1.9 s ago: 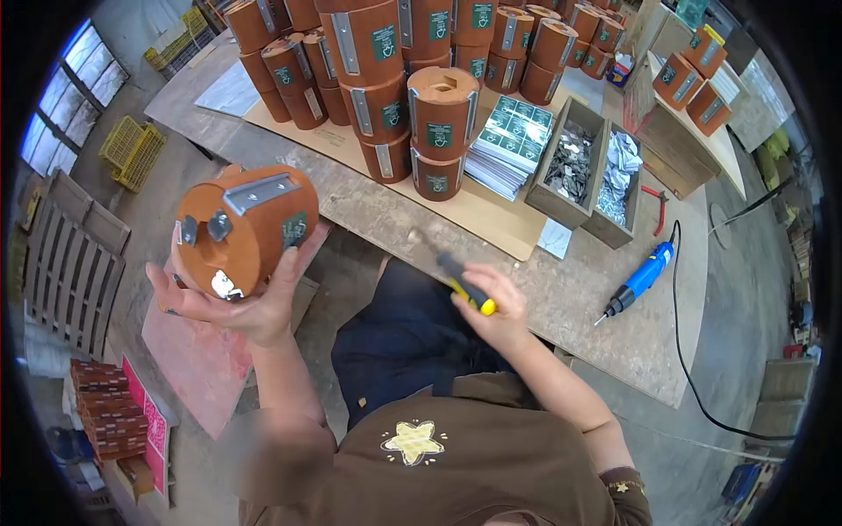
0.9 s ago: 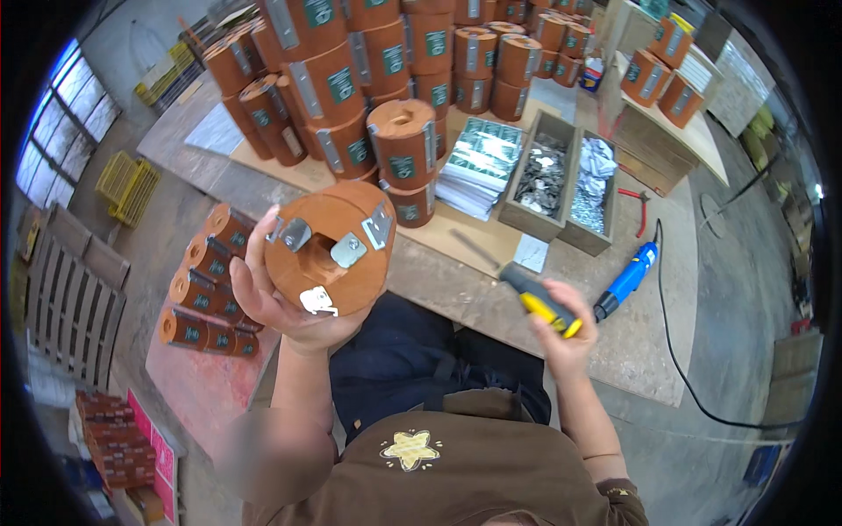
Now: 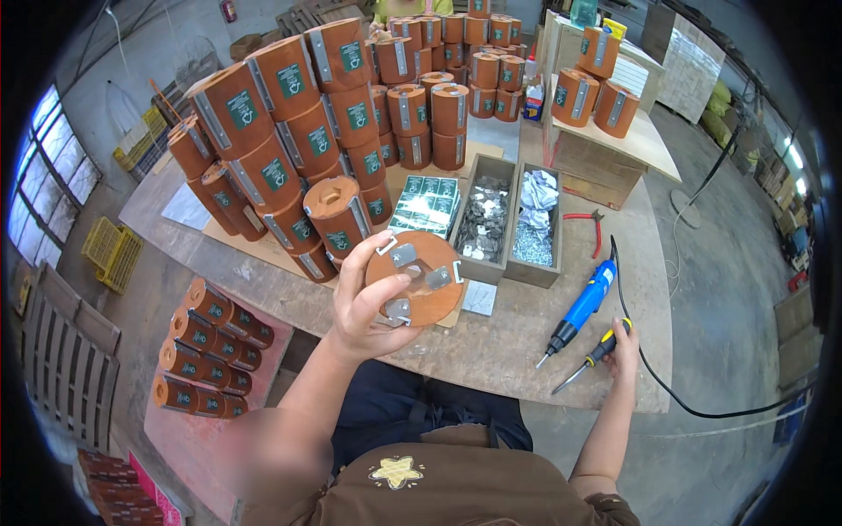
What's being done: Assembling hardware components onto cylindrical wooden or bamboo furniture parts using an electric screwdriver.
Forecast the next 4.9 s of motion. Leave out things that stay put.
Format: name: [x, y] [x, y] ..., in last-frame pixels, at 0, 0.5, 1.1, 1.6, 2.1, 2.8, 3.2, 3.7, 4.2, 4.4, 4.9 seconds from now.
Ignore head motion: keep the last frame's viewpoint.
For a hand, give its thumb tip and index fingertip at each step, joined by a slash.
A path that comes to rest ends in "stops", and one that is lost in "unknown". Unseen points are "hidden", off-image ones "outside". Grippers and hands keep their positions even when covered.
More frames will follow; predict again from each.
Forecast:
brown wooden cylinder with three metal tabs: [413, 277] [445, 202] [448, 40] [441, 49] [439, 56] [394, 61] stops
brown wooden cylinder with metal side strips: [338, 216] [338, 216] [338, 216] [338, 216] [338, 216] [338, 216] [338, 216] [365, 238] [392, 311] [414, 321] [420, 330]
gray and yellow hand screwdriver: [595, 355] [587, 339] stops
left hand: [433, 313]/[404, 277] [465, 220]/[427, 173] [462, 46]/[429, 25] [452, 51]/[426, 33] [450, 55]/[423, 39] [519, 76]/[463, 38] [362, 237]/[289, 228] [392, 253]/[327, 228] [429, 342]/[344, 299] [443, 356]/[365, 305] [443, 361]/[378, 313]
right hand: [616, 317]/[617, 325] [571, 322]/[578, 311] [410, 335]/[417, 335] [406, 332]/[411, 332] [406, 335]/[409, 333] [419, 336]/[423, 334] [424, 329]/[425, 325] [436, 324]/[438, 322] [457, 326]/[457, 323] [502, 318]/[504, 310] [609, 320]/[637, 321]

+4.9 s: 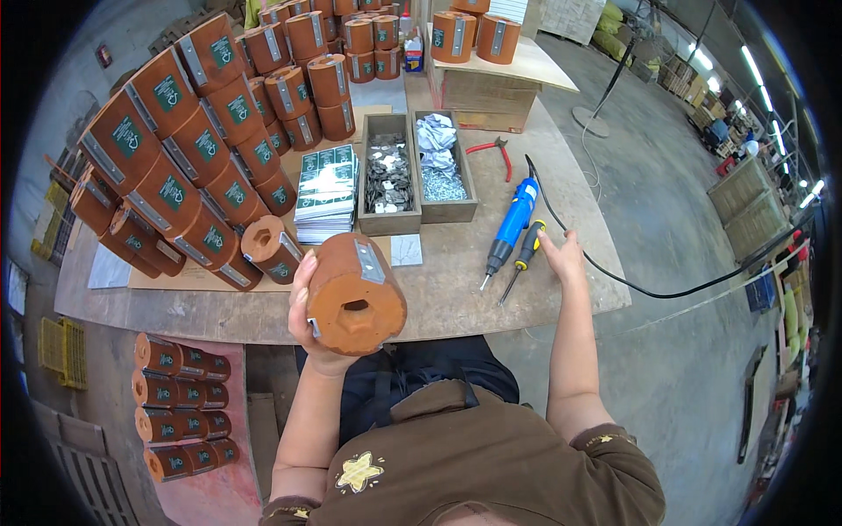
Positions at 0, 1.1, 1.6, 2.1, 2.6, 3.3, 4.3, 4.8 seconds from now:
brown wooden cylinder with metal side strips: [355, 295] [340, 276] [351, 284] [348, 283] [339, 282] [352, 283] stops
gray and yellow hand screwdriver: [525, 256] [455, 375] [380, 347] [411, 368] [419, 391] [386, 345] [412, 370] [417, 373]
left hand: [391, 320]/[308, 291] [290, 283]/[337, 252] [294, 291]/[346, 260] [288, 294]/[336, 260] [283, 288]/[331, 258] [290, 289]/[348, 260] [298, 291]/[349, 260] [299, 291]/[349, 264]
right hand: [544, 236]/[571, 230] [496, 397]/[580, 362] [405, 379]/[415, 356] [423, 400]/[455, 375] [433, 423]/[477, 415] [396, 385]/[412, 363] [420, 407]/[444, 382] [422, 398]/[447, 367]

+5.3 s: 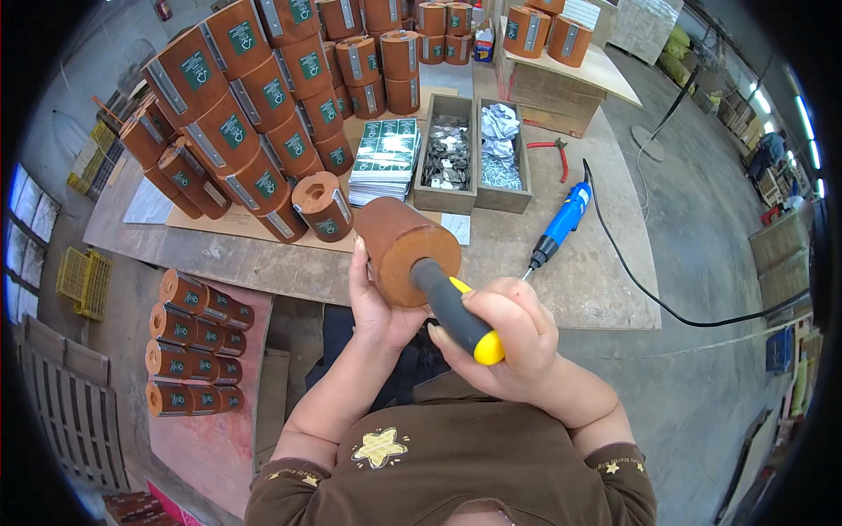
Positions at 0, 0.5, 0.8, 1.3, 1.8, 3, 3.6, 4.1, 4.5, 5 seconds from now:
brown wooden cylinder with metal side strips: [407, 251] [410, 243] [442, 275] [462, 287] [426, 259] [428, 255] [463, 269] stops
gray and yellow hand screwdriver: [445, 300] [588, 264] [613, 245] [575, 290] [535, 296] [528, 277] [623, 264] [571, 275] [558, 261] [558, 261]
left hand: [349, 243]/[403, 226] [427, 281]/[379, 212] [446, 308]/[421, 243] [460, 309]/[444, 254] [418, 280]/[418, 243] [420, 275]/[407, 227] [446, 305]/[414, 246] [356, 326]/[351, 315] [360, 342]/[360, 335] [457, 210]/[456, 207]
right hand: [440, 340]/[469, 304] [626, 278]/[650, 255] [647, 254]/[661, 243] [630, 304]/[648, 269] [524, 319]/[516, 281] [505, 277]/[513, 265] [643, 259]/[649, 266] [551, 300]/[561, 285] [526, 330]/[531, 309] [530, 318]/[532, 311]

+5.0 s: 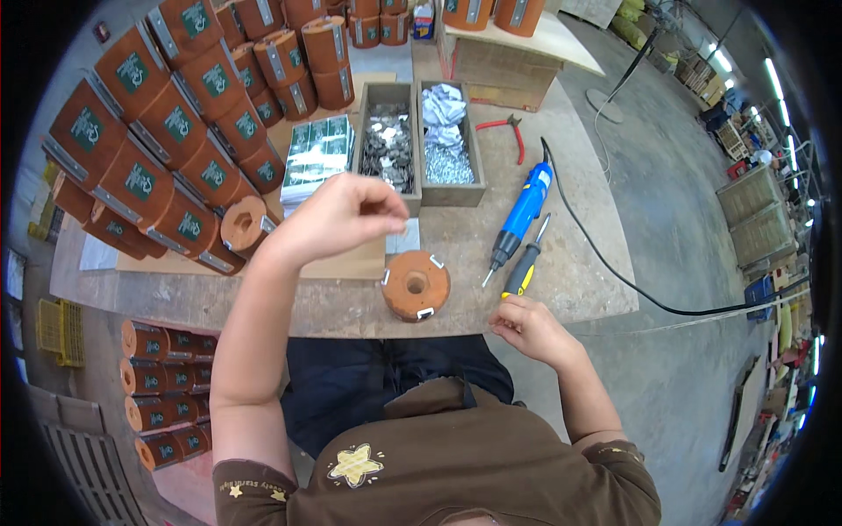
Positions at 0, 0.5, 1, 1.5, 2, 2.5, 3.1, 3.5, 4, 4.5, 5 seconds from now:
blue corded electric screwdriver: [522, 214] [522, 214] [522, 214] [537, 211] [554, 189] [559, 191] [561, 193] [561, 191] [561, 193] [559, 192] [586, 221]
left hand: [402, 226]/[400, 221] [402, 93]/[392, 64] [352, 261]/[351, 243] [400, 185]/[401, 179] [427, 160]/[427, 159] [420, 159]/[425, 158] [435, 96]/[441, 89] [440, 184]/[443, 176] [444, 174]/[443, 172] [452, 157]/[447, 155] [353, 262]/[355, 251]
right hand: [500, 324]/[501, 318] [501, 101]/[501, 94] [515, 218]/[542, 200] [531, 211]/[543, 201] [547, 207]/[527, 180] [548, 203]/[531, 179] [551, 200]/[537, 178] [550, 199]/[538, 178] [552, 197]/[540, 178] [558, 190]/[544, 176] [608, 211]/[590, 189]

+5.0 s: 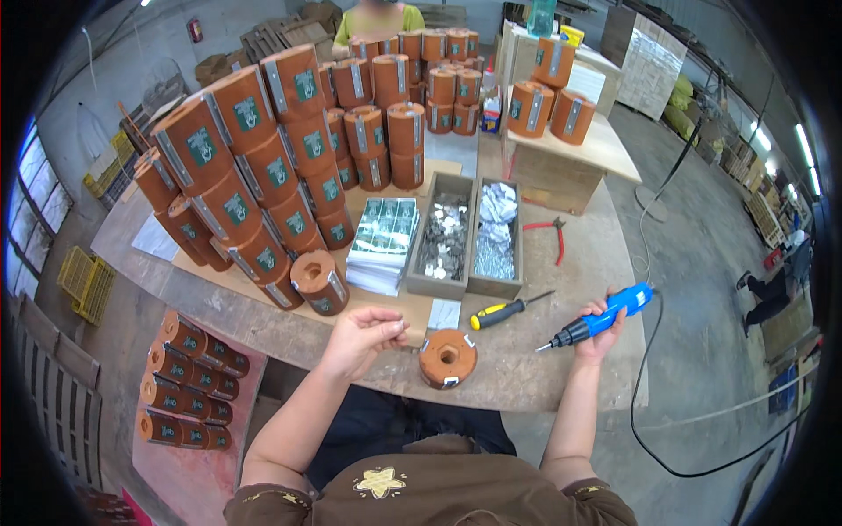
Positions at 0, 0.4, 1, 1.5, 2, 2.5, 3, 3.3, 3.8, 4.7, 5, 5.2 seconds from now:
blue corded electric screwdriver: [601, 317] [642, 349] [584, 419] [588, 426] [575, 450] [589, 426] [584, 432] [575, 445] [593, 415] [602, 376] [608, 369] [610, 363]
small silver screw: [405, 329] [442, 409] [445, 407] [449, 409] [453, 418] [444, 409] [448, 419] [450, 427] [450, 405] [468, 379] [483, 374] [485, 372]
left hand: [397, 325]/[400, 316] [431, 404]/[438, 405] [436, 398]/[442, 406] [440, 399]/[445, 410] [447, 409]/[452, 420] [439, 412]/[443, 410] [443, 419]/[447, 417] [447, 428]/[449, 423] [450, 426]/[446, 358] [438, 388]/[430, 322] [423, 309]/[418, 268] [447, 260]/[453, 244]
right hand: [625, 309]/[612, 288] [641, 367]/[636, 290] [588, 441]/[624, 364] [586, 453]/[630, 373] [553, 486]/[605, 427] [595, 452]/[646, 371] [580, 462]/[632, 380] [561, 489]/[611, 420] [613, 441]/[653, 363] [622, 395]/[648, 327] [632, 382]/[653, 318] [634, 375]/[655, 314]

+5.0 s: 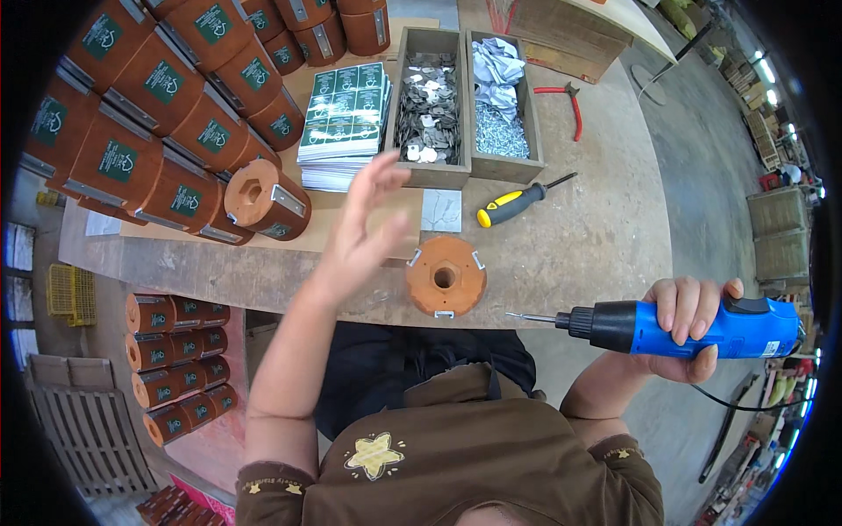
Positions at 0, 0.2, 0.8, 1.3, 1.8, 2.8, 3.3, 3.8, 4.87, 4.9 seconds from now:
blue corded electric screwdriver: [684, 327] [685, 317] [690, 314] [698, 341] [697, 351] [695, 373] [677, 402] [666, 388] [690, 392] [690, 392]
small silver screw: [514, 314] [516, 310] [532, 301] [541, 313] [534, 325] [518, 351] [470, 365] [448, 353] [490, 369] [490, 369]
left hand: [416, 219]/[400, 157] [439, 139]/[445, 116] [438, 135]/[434, 128] [428, 121]/[429, 114] [423, 117]/[422, 107] [446, 308]/[446, 299] [440, 315]/[442, 292] [440, 313]/[443, 292] [446, 313]/[440, 302] [446, 315]/[440, 303]
right hand: [710, 355]/[742, 271] [712, 344]/[742, 264] [718, 339]/[745, 265] [722, 369]/[757, 295] unknown

